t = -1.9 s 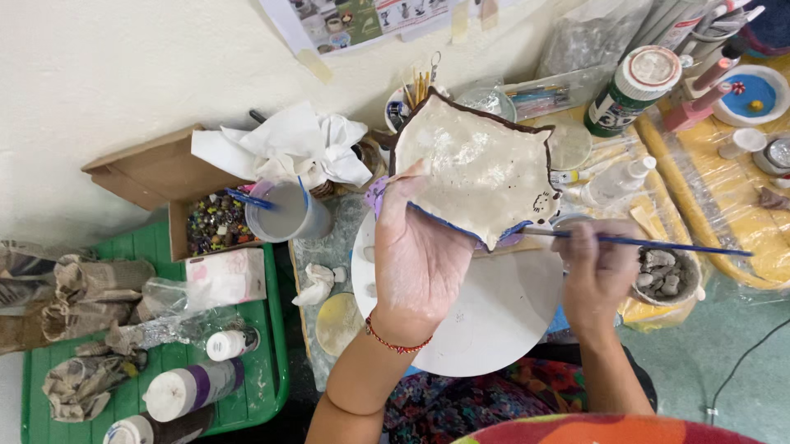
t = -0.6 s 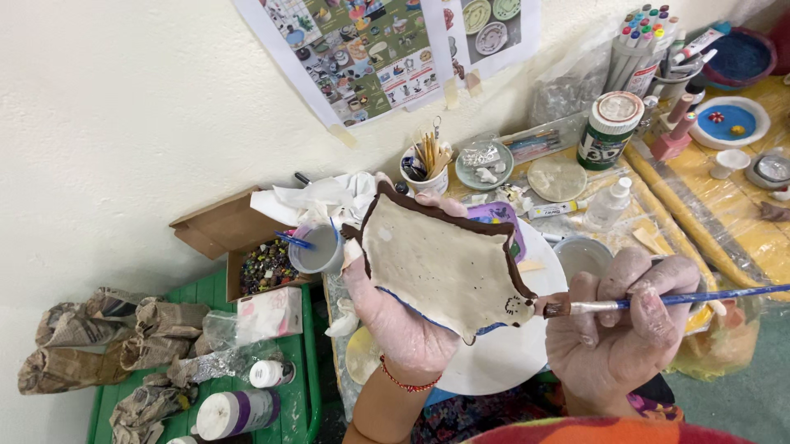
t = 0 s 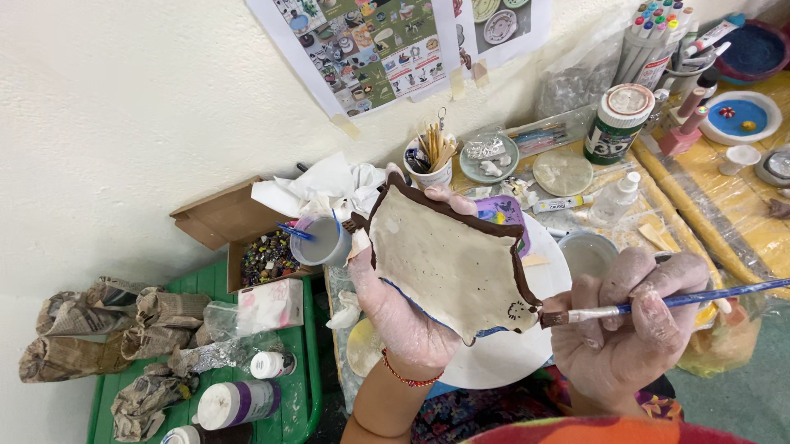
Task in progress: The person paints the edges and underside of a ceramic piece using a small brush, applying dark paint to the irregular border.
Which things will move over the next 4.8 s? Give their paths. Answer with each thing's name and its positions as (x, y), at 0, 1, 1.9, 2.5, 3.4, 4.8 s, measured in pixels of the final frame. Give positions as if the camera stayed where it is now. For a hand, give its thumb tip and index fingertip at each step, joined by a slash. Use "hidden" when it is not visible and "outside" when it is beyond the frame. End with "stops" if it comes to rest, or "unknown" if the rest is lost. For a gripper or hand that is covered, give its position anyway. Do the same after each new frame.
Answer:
cream animal-shaped ceramic dish: (447, 263) (449, 257) (447, 253) (442, 253) (443, 251) (433, 252)
blue-handled flat paintbrush: (676, 301) (671, 312) (658, 327) (652, 341) (652, 328) (641, 341)
left hand: (362, 233)/(420, 181) (366, 226)/(420, 174) (366, 223)/(411, 165) (359, 222)/(411, 174) (360, 218)/(413, 174) (352, 224)/(403, 181)
right hand: (654, 296)/(641, 311) (656, 303)/(643, 315) (639, 307)/(662, 296) (605, 304)/(636, 323) (629, 313)/(630, 317) (630, 323)/(627, 321)

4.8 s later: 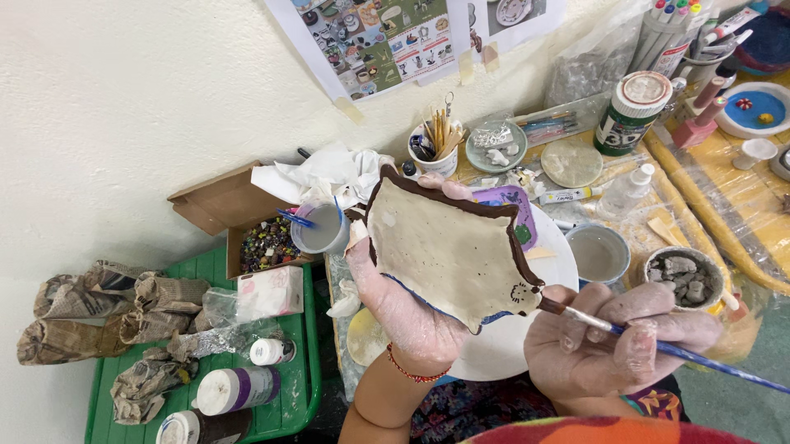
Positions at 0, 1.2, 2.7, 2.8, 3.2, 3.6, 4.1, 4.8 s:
cream animal-shaped ceramic dish: (446, 250) (428, 249) (440, 253) (441, 253) (442, 252) (446, 252) (451, 253) (452, 255)
blue-handled flat paintbrush: (663, 347) (667, 307) (670, 300) (671, 300) (679, 305) (673, 290) (665, 268) (665, 265)
left hand: (360, 220)/(414, 175) (350, 242)/(390, 176) (351, 228)/(388, 169) (351, 227)/(390, 169) (357, 230)/(391, 165) (355, 219)/(398, 158) (361, 222)/(408, 158) (361, 216)/(410, 157)
right hand: (653, 328)/(648, 324) (647, 289)/(662, 284) (642, 287)/(664, 280) (643, 286)/(664, 279) (656, 284)/(675, 282) (651, 282)/(656, 282) (647, 267)/(638, 274) (647, 262)/(637, 277)

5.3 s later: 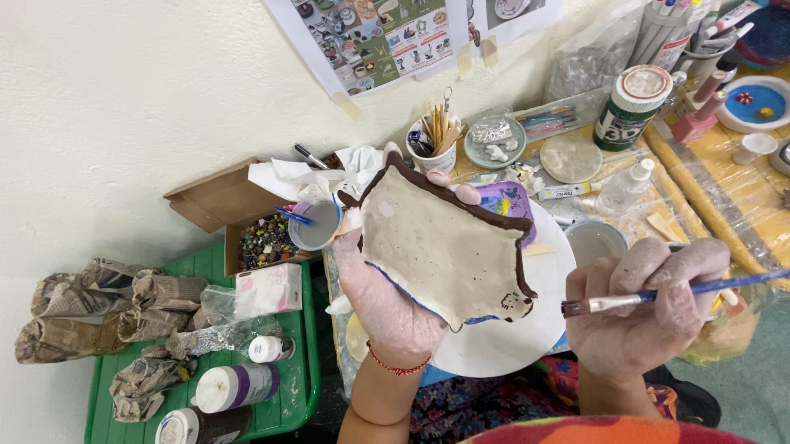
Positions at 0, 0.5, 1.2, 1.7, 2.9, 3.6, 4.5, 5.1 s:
cream animal-shaped ceramic dish: (441, 249) (438, 243) (450, 220) (429, 231) (417, 228) (419, 226) (426, 223) (427, 222)
blue-handled flat paintbrush: (689, 289) (628, 278) (636, 278) (558, 357) (538, 373) (602, 250) (631, 294) (618, 354)
left hand: (355, 209)/(396, 154) (357, 204)/(401, 152) (384, 170)/(425, 133) (362, 176)/(391, 148) (341, 176)/(369, 153) (354, 178)/(381, 156) (355, 179)/(394, 162) (354, 178)/(404, 169)
right hand: (674, 278)/(670, 278) (613, 274)/(607, 280) (632, 270)/(612, 285) (583, 376)/(588, 362) (533, 387)/(538, 354) (597, 252)/(567, 266) (667, 295)/(646, 268) (571, 327)/(620, 310)

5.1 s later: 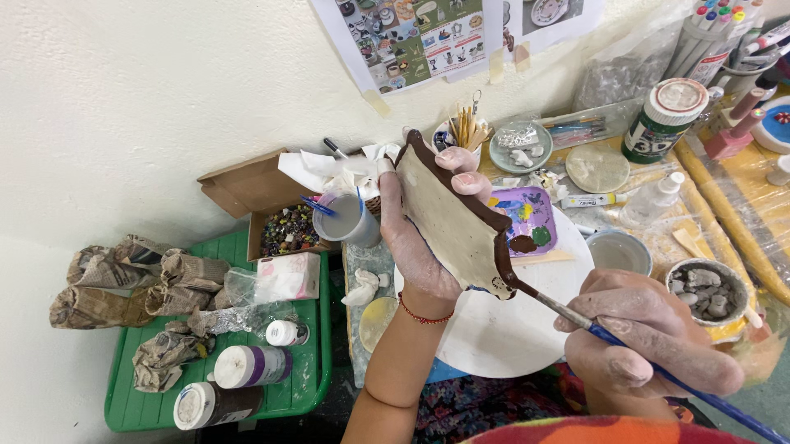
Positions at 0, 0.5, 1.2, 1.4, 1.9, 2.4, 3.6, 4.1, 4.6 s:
cream animal-shaped ceramic dish: (453, 218) (454, 218) (459, 220) (456, 218) (457, 214) (458, 213) (437, 183) (443, 182) (420, 231)
blue-handled flat paintbrush: (642, 361) (618, 360) (664, 298) (664, 302) (666, 296) (670, 299) (624, 251) (596, 238) (668, 303)
left hand: (384, 172)/(434, 165) (385, 171)/(436, 164) (388, 176)/(418, 146) (386, 169)/(426, 147) (388, 166)/(431, 144) (389, 166)/(429, 142) (366, 166)/(417, 132) (374, 170)/(421, 131) (343, 220)/(367, 157)
right hand: (594, 331)/(647, 317) (603, 333)/(626, 317) (643, 284)/(646, 270) (633, 282)/(642, 271) (639, 276)/(659, 274) (656, 285)/(667, 274) (566, 233)/(578, 235) (553, 237)/(567, 241) (660, 293)/(647, 286)

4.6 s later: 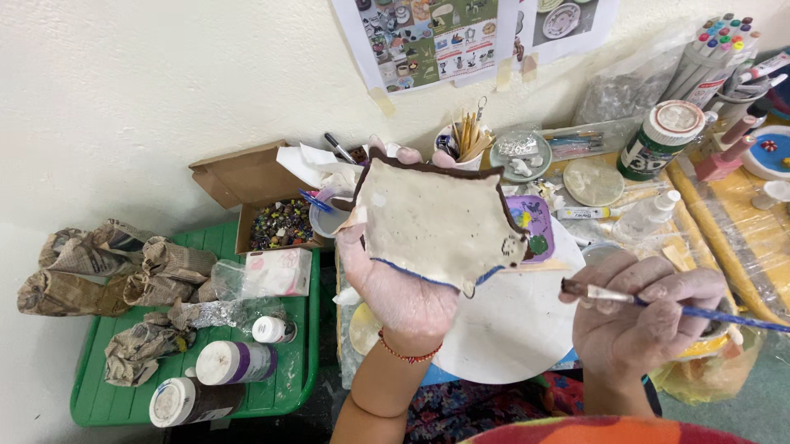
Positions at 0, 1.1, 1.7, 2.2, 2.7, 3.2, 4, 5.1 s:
cream animal-shaped ceramic dish: (434, 226) (431, 231) (429, 235) (427, 236) (428, 235) (428, 231) (429, 230) (419, 236)
blue-handled flat paintbrush: (676, 308) (649, 347) (646, 337) (643, 342) (641, 344) (653, 339) (640, 331) (630, 343)
left hand: (353, 211)/(382, 144) (350, 210)/(377, 144) (341, 220)/(368, 147) (344, 227)/(367, 153) (343, 225)/(367, 151) (342, 206)/(383, 149) (348, 203)/(384, 146) (320, 232)/(354, 150)
right hand: (670, 299)/(654, 291) (646, 314)/(646, 321) (633, 317)/(631, 317) (637, 314)/(635, 314) (636, 319)/(631, 318) (637, 322)/(638, 312) (618, 316)/(620, 310) (598, 324)/(620, 316)

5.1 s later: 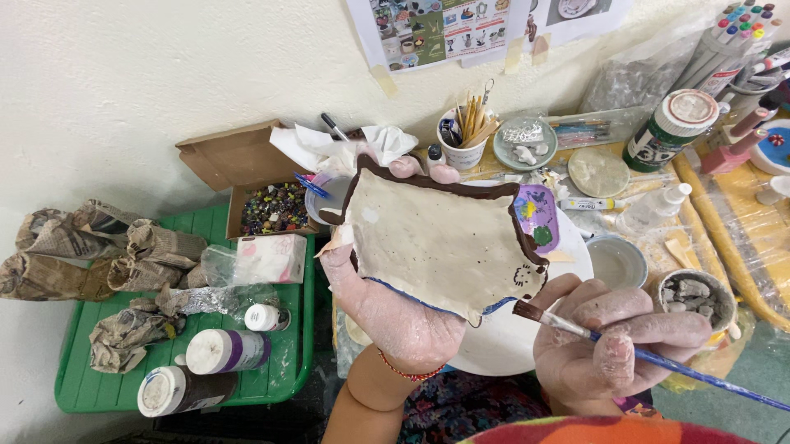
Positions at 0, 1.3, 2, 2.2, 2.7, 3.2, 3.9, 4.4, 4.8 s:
blue-handled flat paintbrush: (648, 356) (650, 353) (651, 353) (652, 352) (658, 354) (660, 355) (646, 356) (620, 361) (623, 362)
left hand: (334, 233)/(370, 148) (343, 227)/(378, 146) (341, 224)/(374, 146) (343, 225)/(386, 151) (343, 219)/(389, 145) (342, 219)/(389, 155) (345, 212)/(389, 143) (342, 223)/(384, 147) (335, 233)/(374, 157)
right hand: (616, 336)/(637, 328) (623, 333)/(646, 322) (628, 330)/(654, 321) (628, 329)/(650, 323) (636, 328)/(655, 320) (642, 322)/(665, 318) (619, 336)/(643, 323) (599, 337)/(636, 332) (606, 336)/(634, 333)

